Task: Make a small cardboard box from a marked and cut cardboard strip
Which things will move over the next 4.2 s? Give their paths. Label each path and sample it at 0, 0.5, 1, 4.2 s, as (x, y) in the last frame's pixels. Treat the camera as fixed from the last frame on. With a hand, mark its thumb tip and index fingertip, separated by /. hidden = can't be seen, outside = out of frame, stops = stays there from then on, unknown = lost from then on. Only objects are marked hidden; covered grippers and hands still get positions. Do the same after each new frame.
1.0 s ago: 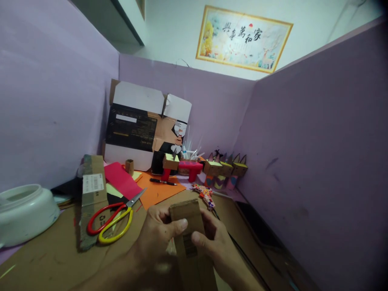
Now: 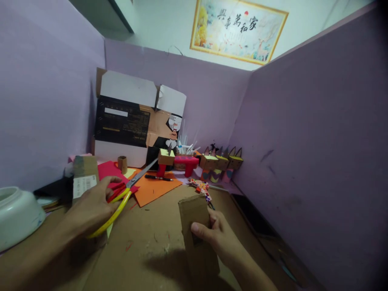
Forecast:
cardboard strip with barcode: (198, 236) (202, 229) (198, 235) (204, 240)
scissors with red and yellow handles: (123, 194) (135, 210) (150, 229) (137, 210)
right hand: (190, 226)/(186, 216) (195, 226)/(197, 223) (194, 232)/(192, 234) (193, 230)/(188, 219)

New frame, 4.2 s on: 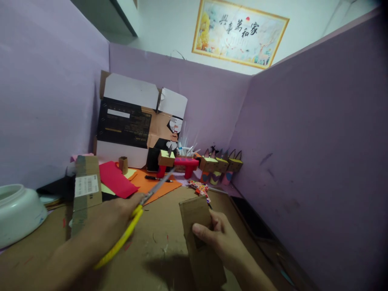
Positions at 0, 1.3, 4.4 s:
cardboard strip with barcode: (201, 241) (197, 243) (200, 224)
scissors with red and yellow handles: (137, 210) (131, 212) (130, 214)
left hand: (131, 219)/(142, 208) (135, 209)/(136, 203) (172, 213)/(177, 212)
right hand: (191, 230)/(187, 220) (190, 227)/(184, 215) (203, 203)/(202, 199)

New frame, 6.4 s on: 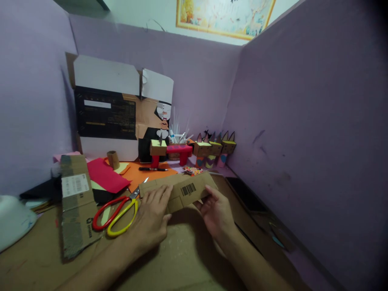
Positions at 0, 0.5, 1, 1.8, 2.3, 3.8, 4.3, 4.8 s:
cardboard strip with barcode: (187, 192) (176, 211) (176, 244) (160, 220) (175, 250) (174, 227) (177, 216) (178, 225)
left hand: (165, 212)/(173, 187) (160, 230)/(177, 211) (160, 272)/(174, 259) (142, 246)/(156, 228) (163, 283)/(176, 270) (176, 225)/(162, 207) (177, 235)/(172, 212) (177, 224)/(180, 220)
right hand: (205, 185)/(203, 183) (193, 224)/(202, 221) (194, 288)/(188, 264) (195, 266)/(184, 253) outside/(176, 265) (182, 227)/(189, 243) (182, 229)/(179, 208) (180, 228)/(183, 223)

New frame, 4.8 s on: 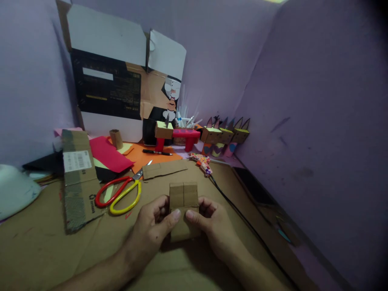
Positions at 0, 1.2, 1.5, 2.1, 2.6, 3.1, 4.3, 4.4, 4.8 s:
cardboard strip with barcode: (184, 210) (189, 228) (185, 225) (186, 221) (190, 220) (188, 220) (177, 210) (176, 211) (178, 218)
left hand: (183, 210)/(185, 205) (183, 223)/(187, 208) (176, 217)/(178, 213) (178, 208)/(181, 200) (186, 212)/(191, 205) (180, 204)/(183, 204) (162, 257)/(185, 237) (163, 256)/(183, 239) (157, 257)/(178, 235)
right hand: (185, 214)/(188, 208) (187, 220)/(185, 209) (198, 201)/(184, 199) (185, 217)/(178, 212) (205, 189)/(177, 206) (204, 189)/(180, 201) (190, 249)/(176, 235) (192, 247)/(177, 236) (186, 246)/(174, 238)

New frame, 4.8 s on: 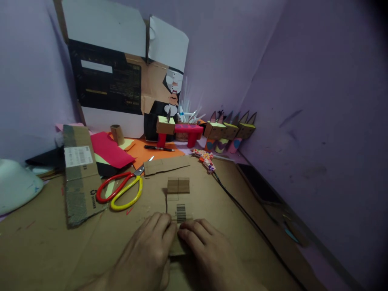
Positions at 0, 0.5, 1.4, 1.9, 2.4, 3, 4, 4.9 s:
cardboard strip with barcode: (179, 215) (179, 208) (178, 203) (181, 204) (180, 200) (178, 198) (183, 209) (187, 220)
left hand: (157, 254)/(179, 232) (162, 239)/(176, 235) (168, 208)/(162, 215) (184, 207)/(182, 189) (185, 205)/(182, 190) (185, 202)/(180, 192) (194, 213)/(189, 215) (183, 209)/(181, 206)
right hand: (188, 243)/(175, 235) (194, 238)/(179, 233) (186, 213)/(184, 204) (188, 215)/(189, 191) (188, 210)/(192, 194) (189, 204)/(186, 189) (184, 207)/(181, 205) (187, 211)/(184, 206)

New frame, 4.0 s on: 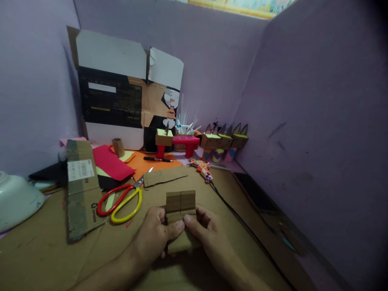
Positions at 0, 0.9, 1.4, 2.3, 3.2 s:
cardboard strip with barcode: (181, 220) (185, 231) (184, 237) (185, 228) (187, 234)
left hand: (192, 223)/(188, 226) (181, 219)/(180, 217) unknown
right hand: (182, 217)/(180, 216) (186, 222)/(182, 216) (186, 219)/(181, 228) (183, 229)/(177, 214) (184, 214)/(182, 222)

